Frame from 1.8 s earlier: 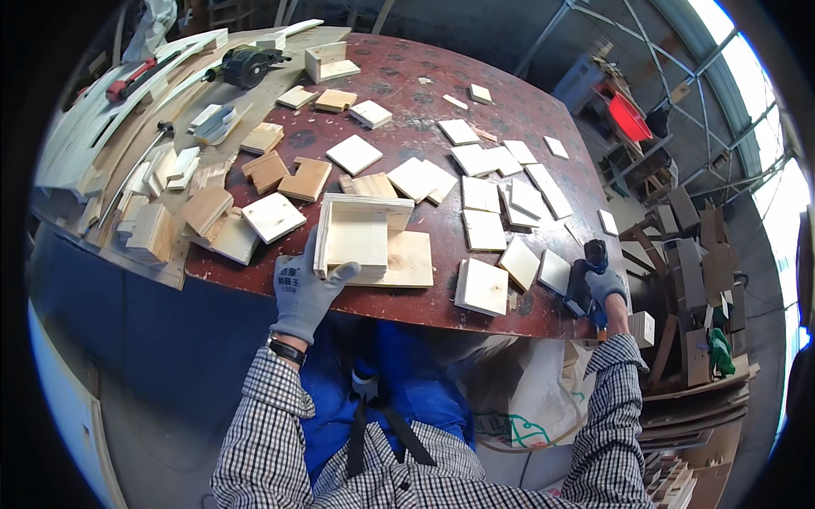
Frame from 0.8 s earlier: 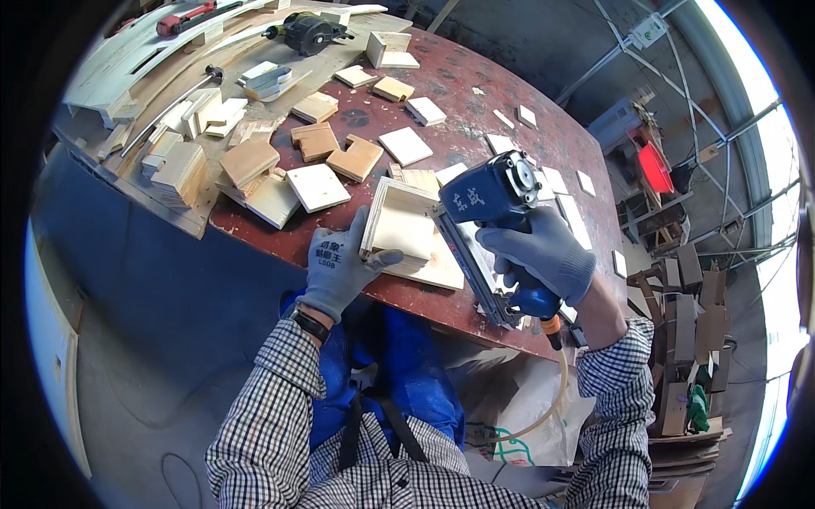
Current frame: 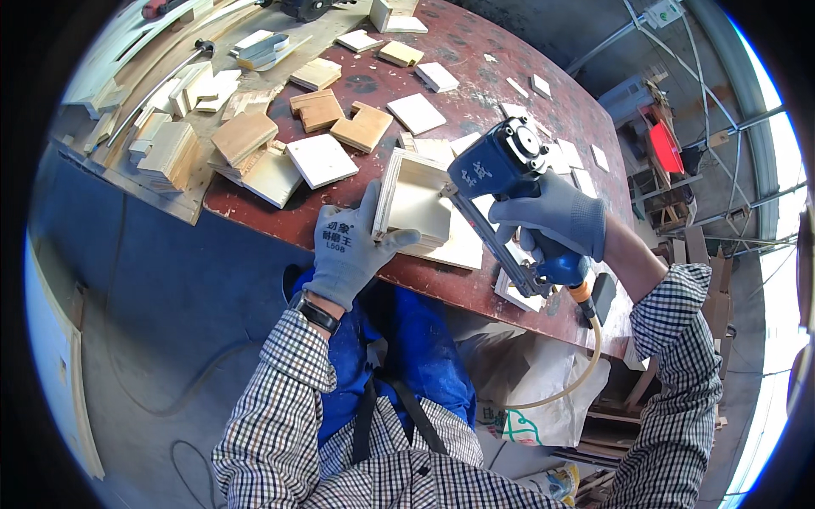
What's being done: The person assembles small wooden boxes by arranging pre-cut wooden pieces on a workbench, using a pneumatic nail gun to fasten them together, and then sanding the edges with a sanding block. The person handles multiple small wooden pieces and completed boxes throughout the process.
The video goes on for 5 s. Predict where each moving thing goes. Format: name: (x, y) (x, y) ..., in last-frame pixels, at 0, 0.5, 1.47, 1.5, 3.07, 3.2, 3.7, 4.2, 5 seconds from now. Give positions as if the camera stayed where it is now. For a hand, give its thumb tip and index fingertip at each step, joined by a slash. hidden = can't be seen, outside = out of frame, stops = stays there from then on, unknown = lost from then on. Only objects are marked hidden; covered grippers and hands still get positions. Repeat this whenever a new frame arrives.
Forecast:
blue pneumatic nail gun: (512, 197) (514, 203) (507, 212) (505, 212) (654, 306) (642, 309) (616, 305) (625, 313) (625, 313)
left hand: (421, 235)/(382, 182) (419, 235)/(383, 185) (419, 237)/(381, 182) (418, 236)/(381, 182) (377, 221)/(354, 209) (372, 221)/(355, 210) (364, 222)/(353, 212) (375, 226)/(361, 210) (397, 247)/(378, 198)
right hand: (495, 214)/(495, 213) (492, 210)/(494, 214) (489, 224)/(487, 226) (485, 226)/(484, 226) (646, 303)/(643, 296) (634, 310)/(637, 308) (608, 307)/(620, 306) (605, 279)/(620, 265) (511, 293)/(531, 238)

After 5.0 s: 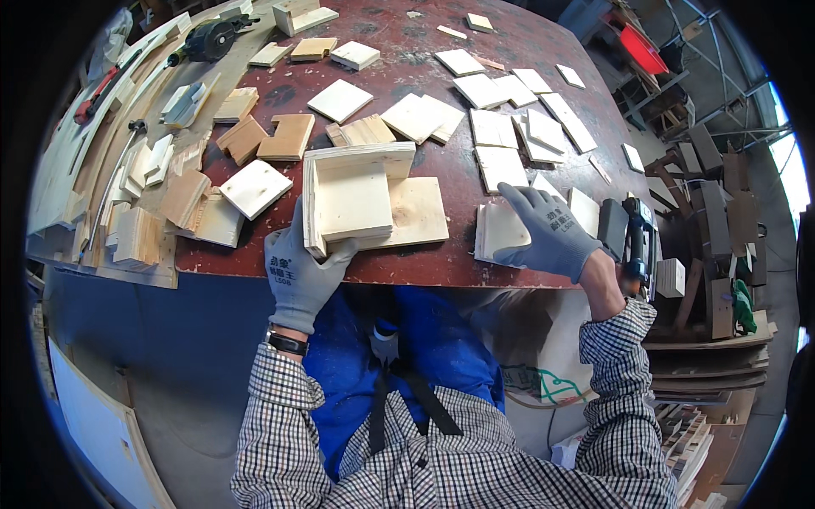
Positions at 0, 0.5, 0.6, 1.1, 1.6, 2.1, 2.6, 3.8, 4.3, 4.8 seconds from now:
pale plywood square with a small knot: (508, 230) (502, 233) (501, 230) (426, 187) (351, 191) (354, 184) (470, 150) (483, 203) stops
orange-brown plywood square: hidden hidden hidden (405, 191) (389, 189) (374, 188) (360, 187) (365, 190) (356, 188) (346, 191)
plain pale plywood square: hidden hidden hidden (395, 194) (382, 206) (371, 218) (360, 229) hidden hidden hidden
left hand: (358, 243)/(321, 202) (352, 239)/(316, 198) (352, 238)/(316, 197) (357, 239)/(317, 194) (360, 238)/(323, 195) (359, 238)/(319, 193) (358, 239)/(320, 198) (356, 242)/(316, 196) (359, 240)/(317, 194) (340, 229)/(309, 200)
right hand: (498, 252)/(504, 185) (500, 263)/(499, 191) (499, 261)/(501, 187) (433, 239)/(412, 132) (371, 219)/(338, 142) (367, 244)/(347, 135) (443, 203)/(465, 118) (380, 230)/(382, 186) (380, 228)/(385, 168) (369, 226)/(392, 158)

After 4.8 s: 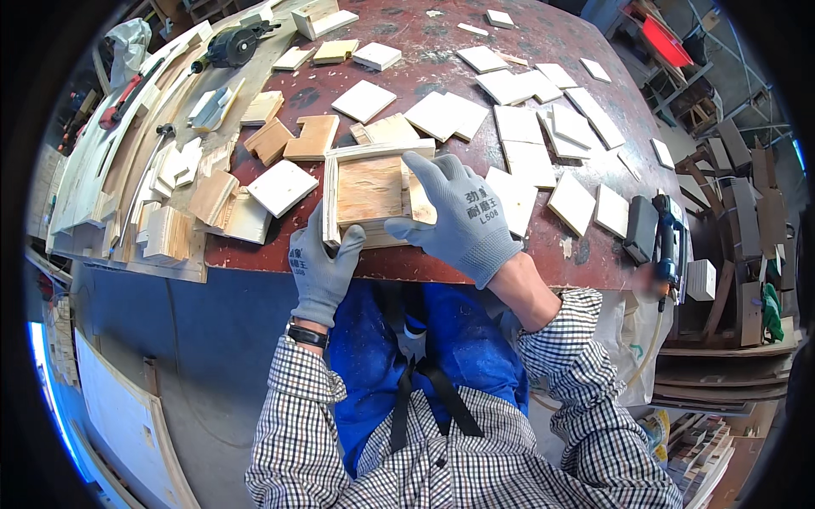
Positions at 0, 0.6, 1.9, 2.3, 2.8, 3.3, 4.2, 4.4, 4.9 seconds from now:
orange-brown plywood square: (371, 190) (374, 188) (428, 230) (400, 204) (395, 199) (379, 183) (379, 185) stops
left hand: (365, 227)/(335, 199) (372, 238)/(335, 195) (382, 233)/(341, 196) (378, 236)/(342, 195) (382, 240)/(342, 195) (375, 232)/(337, 197) stops
right hand: (394, 224)/(415, 156) (392, 224)/(401, 163) (447, 199)/(420, 179) (384, 173)/(353, 127) (409, 180)/(430, 126) (400, 223)/(406, 172) (411, 230)/(412, 174) (422, 237)/(420, 176) (428, 216)/(412, 162)

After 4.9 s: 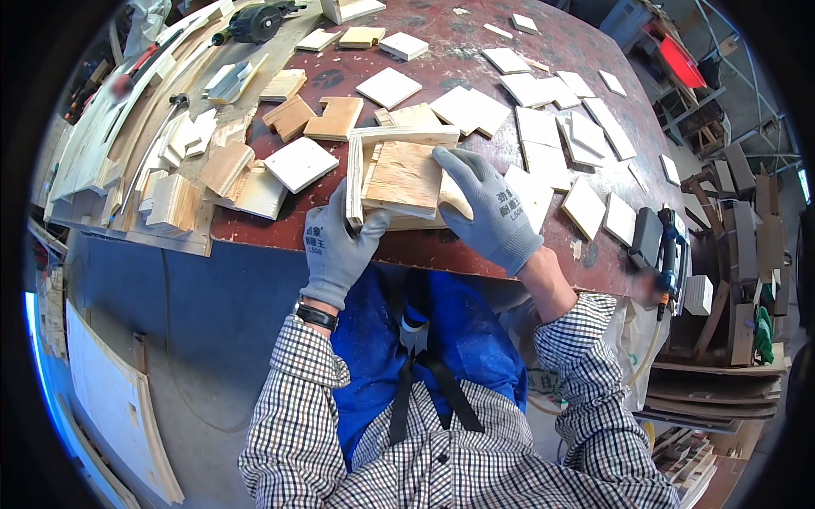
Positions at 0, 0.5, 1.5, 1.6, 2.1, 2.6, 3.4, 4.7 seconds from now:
orange-brown plywood square: (404, 176) (419, 198) (443, 166) (456, 168) (411, 182) (405, 178) (415, 176) (418, 175)
plain pale plywood square: (401, 210) (407, 227) (393, 179) (408, 176) (379, 180) (395, 193) (420, 213) (419, 215)
right hand: (446, 206)/(438, 151) (465, 214)/(457, 184) (442, 209)/(427, 182) (449, 211)/(435, 183) (441, 229)/(417, 207) (447, 205)/(432, 189) (461, 157)/(442, 137) (401, 231)/(452, 159)

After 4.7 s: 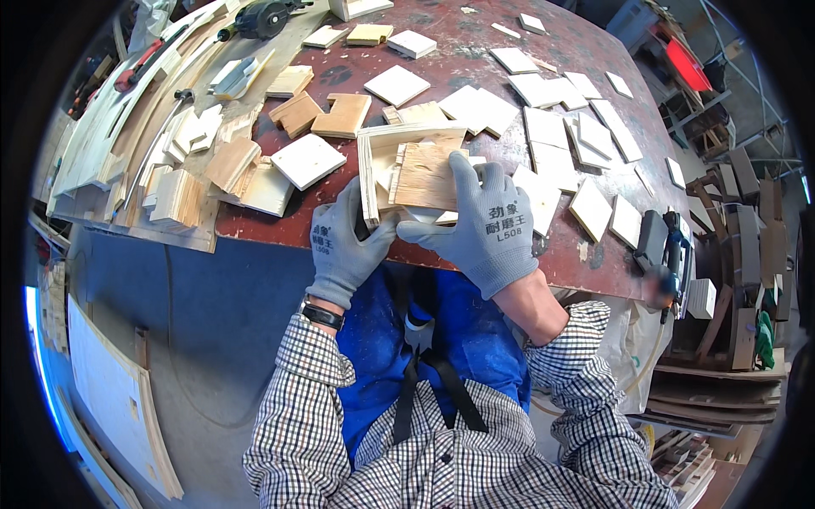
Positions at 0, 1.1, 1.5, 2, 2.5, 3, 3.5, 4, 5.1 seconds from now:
orange-brown plywood square: (427, 174) (428, 164) (542, 175) (510, 210) (509, 212) (507, 210) (508, 211) (509, 212) (406, 168)
plain pale plywood square: (427, 214) (412, 193) (412, 193) (360, 194) (353, 220) (394, 205) (401, 167) (401, 174) hidden
left hand: (401, 220)/(367, 176) (395, 223)/(363, 176) (391, 245)/(329, 189) (360, 223)/(344, 191) (348, 277)/(304, 214) (395, 242)/(379, 200) (421, 208)/(402, 170) (414, 214)/(365, 145) (415, 208)/(395, 157)
right hand: (409, 230)/(461, 159) (434, 198)/(463, 156) (552, 207)/(560, 182) (492, 252)/(534, 207) (492, 253)/(534, 208) (492, 250)/(532, 209) (493, 250)/(532, 209) (499, 247)/(535, 209) (435, 195)/(433, 157)

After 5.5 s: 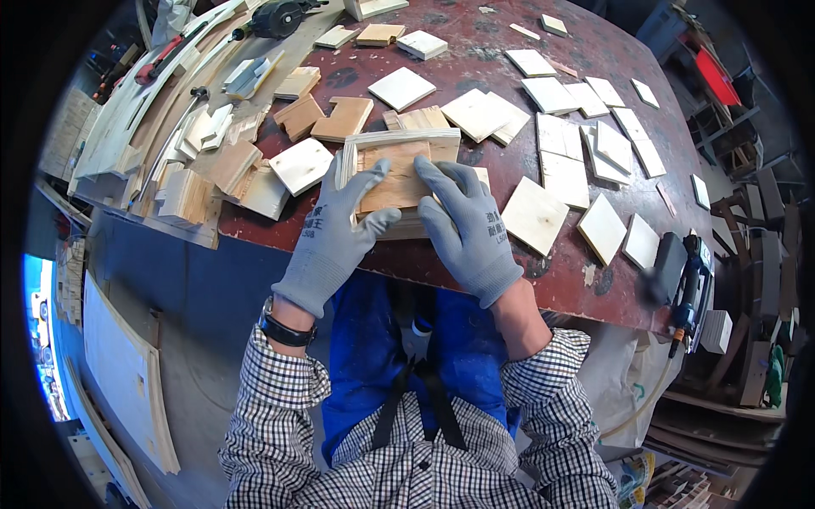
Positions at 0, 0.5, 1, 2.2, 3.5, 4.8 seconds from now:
pale plywood square with a small knot: (534, 215) (534, 215) (588, 249) (524, 237) (432, 325) (449, 297)
left hand: (403, 218)/(386, 165) (398, 218)/(381, 164) (404, 219)/(383, 163) (381, 244)/(302, 172) (407, 336)/(406, 329) (372, 321)/(369, 281)
right hand: (428, 206)/(422, 163) (531, 243)/(551, 190) (604, 321)/(575, 202) (547, 267)/(482, 221) (519, 294)/(463, 303) (476, 345)/(467, 267)

